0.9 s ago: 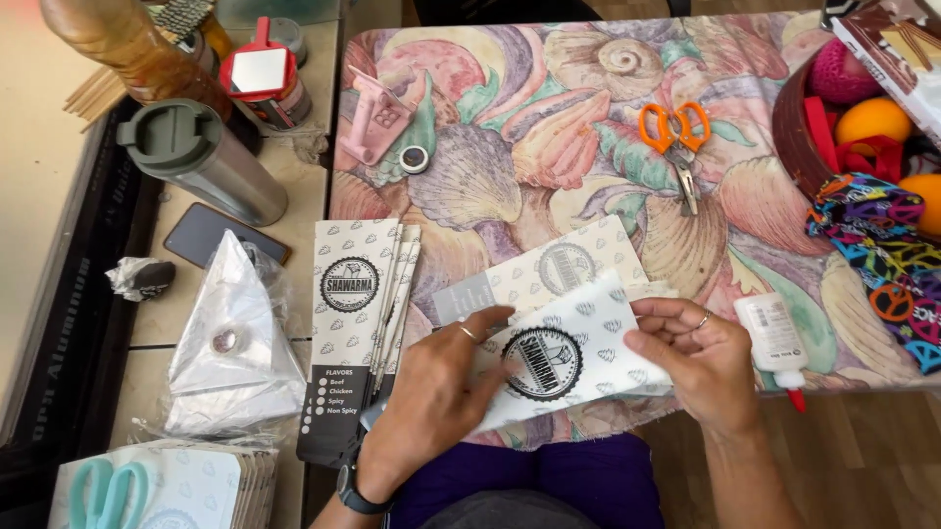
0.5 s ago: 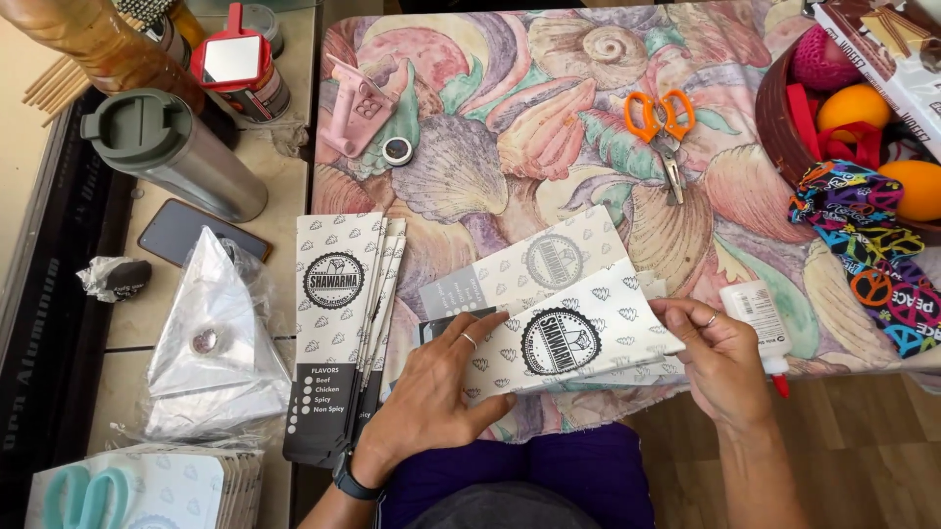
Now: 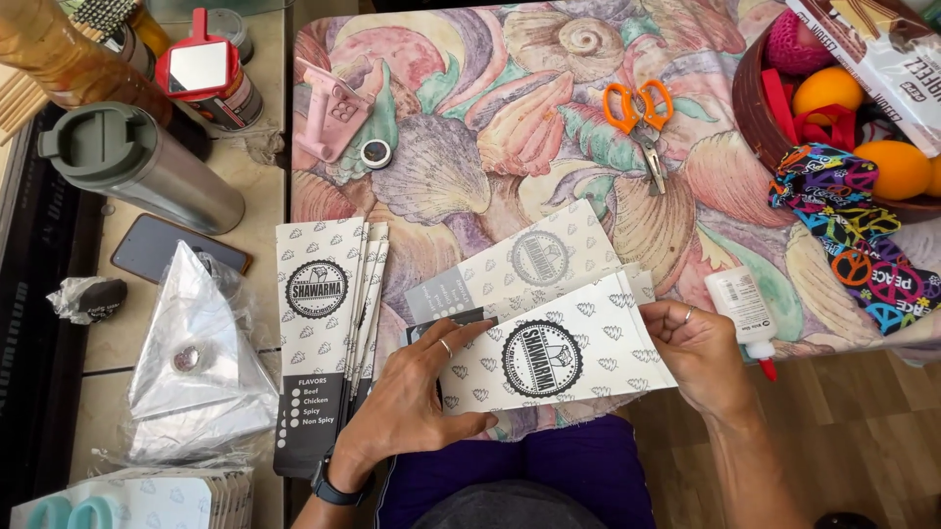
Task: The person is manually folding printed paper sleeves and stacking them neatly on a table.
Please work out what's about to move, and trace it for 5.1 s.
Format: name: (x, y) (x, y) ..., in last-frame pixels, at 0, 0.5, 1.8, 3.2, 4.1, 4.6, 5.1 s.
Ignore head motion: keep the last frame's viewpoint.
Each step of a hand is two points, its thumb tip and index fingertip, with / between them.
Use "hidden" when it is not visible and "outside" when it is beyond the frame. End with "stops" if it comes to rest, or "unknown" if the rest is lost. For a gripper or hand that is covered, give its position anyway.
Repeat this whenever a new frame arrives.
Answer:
printed shawarma paper sleeve: (523, 363) (448, 342) (333, 303) stops
printed shawarma paper sleeve: hidden (573, 321) (556, 317) (674, 321) (554, 322) (580, 356) (689, 307)
left hand: (493, 424)/(488, 320) (421, 394)/(418, 311) (512, 326)/(490, 338) (518, 355)/(506, 347) (540, 347)/(528, 341) (503, 284)/(495, 282) (519, 356)/(515, 341)
right hand: (633, 337)/(629, 314) (661, 311)/(668, 289) (664, 329)/(671, 302) (810, 310)/(813, 318) (576, 332)/(577, 317) (653, 439)/(658, 430) (796, 339)/(794, 325)

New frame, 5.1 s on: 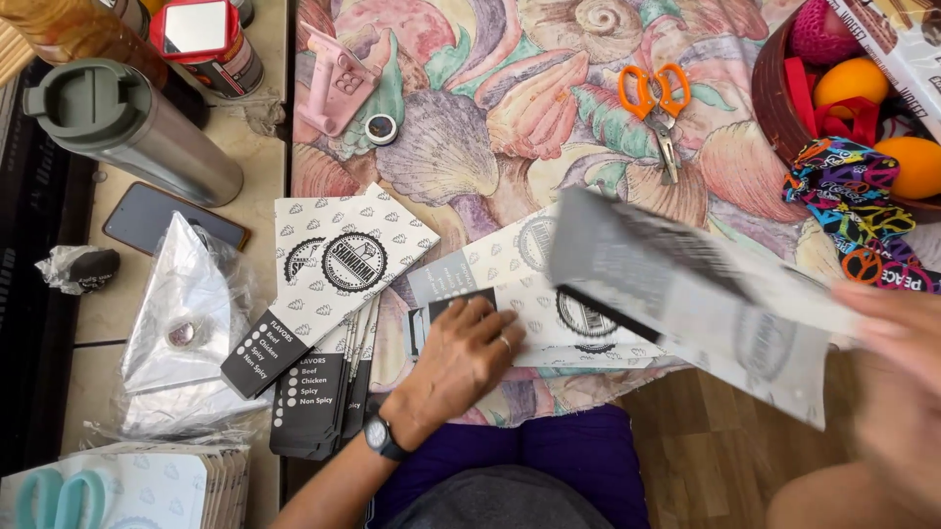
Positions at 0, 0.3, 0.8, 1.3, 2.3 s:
printed shawarma paper sleeve: (706, 301) (560, 310) (540, 319) stops
left hand: (524, 344)/(520, 329) (478, 374)/(437, 394) (497, 358)/(510, 274) (532, 346)/(524, 273) (359, 313)/(307, 238)
right hand: (817, 339)/(817, 324) (575, 340)/(570, 335) (604, 362)/(544, 270) (552, 342)/(536, 265) (632, 321)/(633, 250)

